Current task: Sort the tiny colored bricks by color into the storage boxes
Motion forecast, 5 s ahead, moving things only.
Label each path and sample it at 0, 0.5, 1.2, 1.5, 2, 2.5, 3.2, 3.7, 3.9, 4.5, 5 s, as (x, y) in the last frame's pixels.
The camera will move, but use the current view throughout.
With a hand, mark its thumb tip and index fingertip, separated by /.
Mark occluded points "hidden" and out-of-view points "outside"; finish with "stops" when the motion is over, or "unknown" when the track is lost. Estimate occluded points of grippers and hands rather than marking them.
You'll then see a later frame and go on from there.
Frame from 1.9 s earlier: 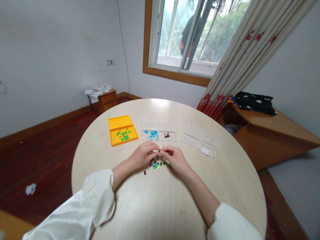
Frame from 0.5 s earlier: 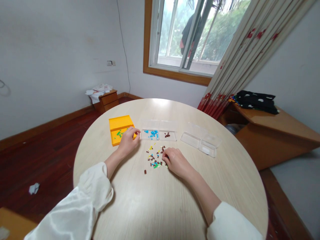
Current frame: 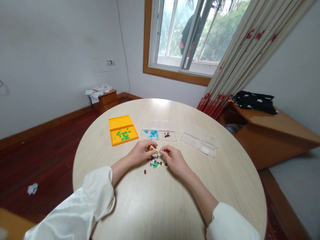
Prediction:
tiny green brick: (159, 152) (158, 151) (120, 129) hidden hidden hidden hidden hidden hidden hidden hidden
tiny green brick: hidden hidden hidden hidden (159, 162) (161, 153) (155, 150) (122, 128) hidden hidden hidden
tiny green brick: hidden hidden hidden hidden hidden hidden hidden (155, 167) (156, 166) (158, 154) (153, 146)
left hand: (157, 151)/(157, 147) (157, 152)/(159, 152) (123, 128)/(121, 128) (118, 128)/(116, 126) (121, 128)/(122, 126) (154, 148)/(153, 146) (154, 147)/(155, 149) (121, 128)/(123, 127) (121, 129)/(122, 127) (159, 155)/(160, 155) (152, 146)/(153, 147)
right hand: (161, 151)/(159, 155) (159, 150)/(157, 154) (163, 160)/(160, 162) (163, 160)/(161, 162) (162, 163)/(159, 163) (162, 152)/(160, 156) (158, 152)/(157, 158) (157, 168)/(155, 168) (158, 166)/(156, 169) (159, 154)/(158, 157) (158, 157)/(157, 160)

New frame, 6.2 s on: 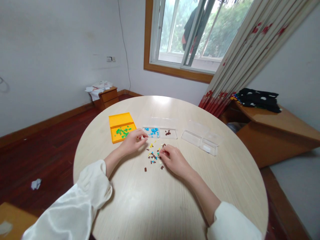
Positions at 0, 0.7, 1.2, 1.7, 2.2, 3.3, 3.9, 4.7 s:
tiny green brick: (158, 154) (158, 151) (127, 127) hidden hidden hidden hidden hidden
tiny green brick: hidden hidden (169, 162) (168, 161) (167, 151) (162, 149) (127, 125) hidden
left hand: (146, 138)/(148, 139) (157, 152)/(157, 154) (126, 127)/(126, 127) (123, 126)/(123, 125) (146, 136)/(147, 137) (161, 151)/(161, 152) (127, 126)/(127, 126) (125, 127)/(126, 125)
right hand: (161, 154)/(159, 157) (161, 151)/(159, 154) (172, 164)/(169, 163) (170, 163)/(167, 163) (168, 152)/(167, 154) (161, 150)/(158, 152) (172, 156)/(170, 155) (174, 160)/(169, 163)

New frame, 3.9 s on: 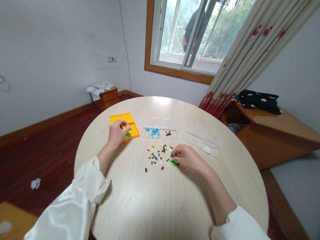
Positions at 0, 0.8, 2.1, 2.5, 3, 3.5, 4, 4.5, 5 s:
tiny green brick: hidden (169, 161) (161, 149) (132, 125) hidden hidden hidden hidden hidden
tiny green brick: hidden hidden hidden (168, 162) (168, 160) (163, 151) (150, 139) (123, 129) hidden
left hand: (127, 126)/(128, 127) (126, 128)/(127, 125) (162, 150)/(160, 149) (133, 125)/(132, 126) (129, 127)/(127, 123) (163, 154)/(166, 154) (149, 140)/(150, 142) (122, 129)/(122, 129) (120, 130)/(121, 130)
right hand: (173, 157)/(170, 156) (174, 161)/(169, 164) (164, 152)/(159, 150) (171, 163)/(167, 164) (171, 158)/(169, 163) (162, 152)/(161, 156) (171, 161)/(170, 164) (182, 160)/(179, 163) (184, 159)/(184, 163)

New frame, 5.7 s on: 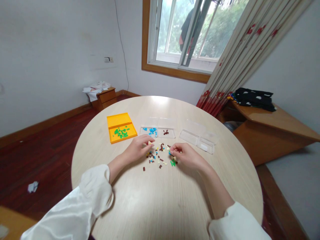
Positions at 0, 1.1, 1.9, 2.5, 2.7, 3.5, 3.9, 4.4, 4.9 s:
tiny green brick: hidden (173, 155) (168, 148) (159, 150) (152, 142) hidden hidden hidden hidden
tiny green brick: hidden hidden hidden hidden hidden hidden (164, 148) (161, 151) (129, 127)
left hand: (153, 144)/(155, 144) (153, 145)/(154, 148) (146, 138)/(147, 136) (159, 151)/(161, 152) (151, 142)/(152, 143) (127, 128)/(129, 126) (157, 149)/(159, 148) (161, 152)/(160, 153) (129, 128)/(131, 129)
right hand: (170, 152)/(170, 156) (175, 154)/(175, 158) (167, 147)/(167, 150) (158, 150)/(157, 153) (166, 146)/(164, 150) (179, 152)/(179, 155) (163, 147)/(164, 152) (160, 150)/(159, 154) (170, 163)/(173, 164)

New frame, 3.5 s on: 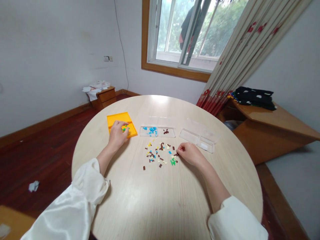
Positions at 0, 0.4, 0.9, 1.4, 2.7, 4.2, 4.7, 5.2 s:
tiny green brick: hidden (164, 148) (161, 150) (129, 126) hidden hidden hidden hidden
tiny green brick: hidden hidden hidden (169, 162) (162, 153) hidden hidden hidden
tiny green brick: hidden hidden hidden hidden hidden (170, 156) (162, 151) (135, 129)
left hand: (127, 127)/(129, 125) (157, 148)/(159, 147) (161, 151)/(160, 152) (129, 127)/(131, 128) (163, 155)/(164, 155) (143, 135)/(144, 135) (162, 153)/(162, 153) (135, 130)/(135, 130)
right hand: (179, 151)/(179, 154) (163, 146)/(164, 151) (160, 149)/(159, 153) (170, 162)/(173, 163) (162, 154)/(161, 159) (172, 153)/(172, 158) (161, 151)/(162, 157) (181, 161)/(175, 162)

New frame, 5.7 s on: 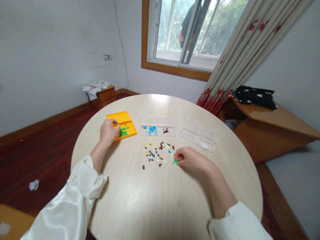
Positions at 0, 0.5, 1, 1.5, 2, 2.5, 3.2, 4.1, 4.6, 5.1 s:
tiny green brick: hidden (173, 161) (173, 161) (173, 160) (171, 157) (161, 151) (128, 128) hidden hidden hidden
tiny green brick: hidden hidden hidden hidden hidden (171, 163) (171, 163) (166, 150) (162, 150) (160, 149)
left hand: (118, 125)/(118, 125) (121, 126)/(121, 123) (122, 125)/(123, 123) (123, 125)/(123, 123) (128, 125)/(129, 124) (160, 151)/(161, 153) (130, 128)/(130, 128) (147, 138)/(149, 138) (160, 152)/(162, 153) (159, 150)/(159, 151)
right hand: (181, 163)/(176, 164) (176, 162)/(175, 164) (175, 160)/(173, 163) (177, 159)/(173, 162) (175, 157)/(174, 161) (162, 152)/(162, 156) (172, 164)/(174, 164) (168, 151)/(167, 155) (161, 152)/(162, 156) (160, 150)/(160, 155)

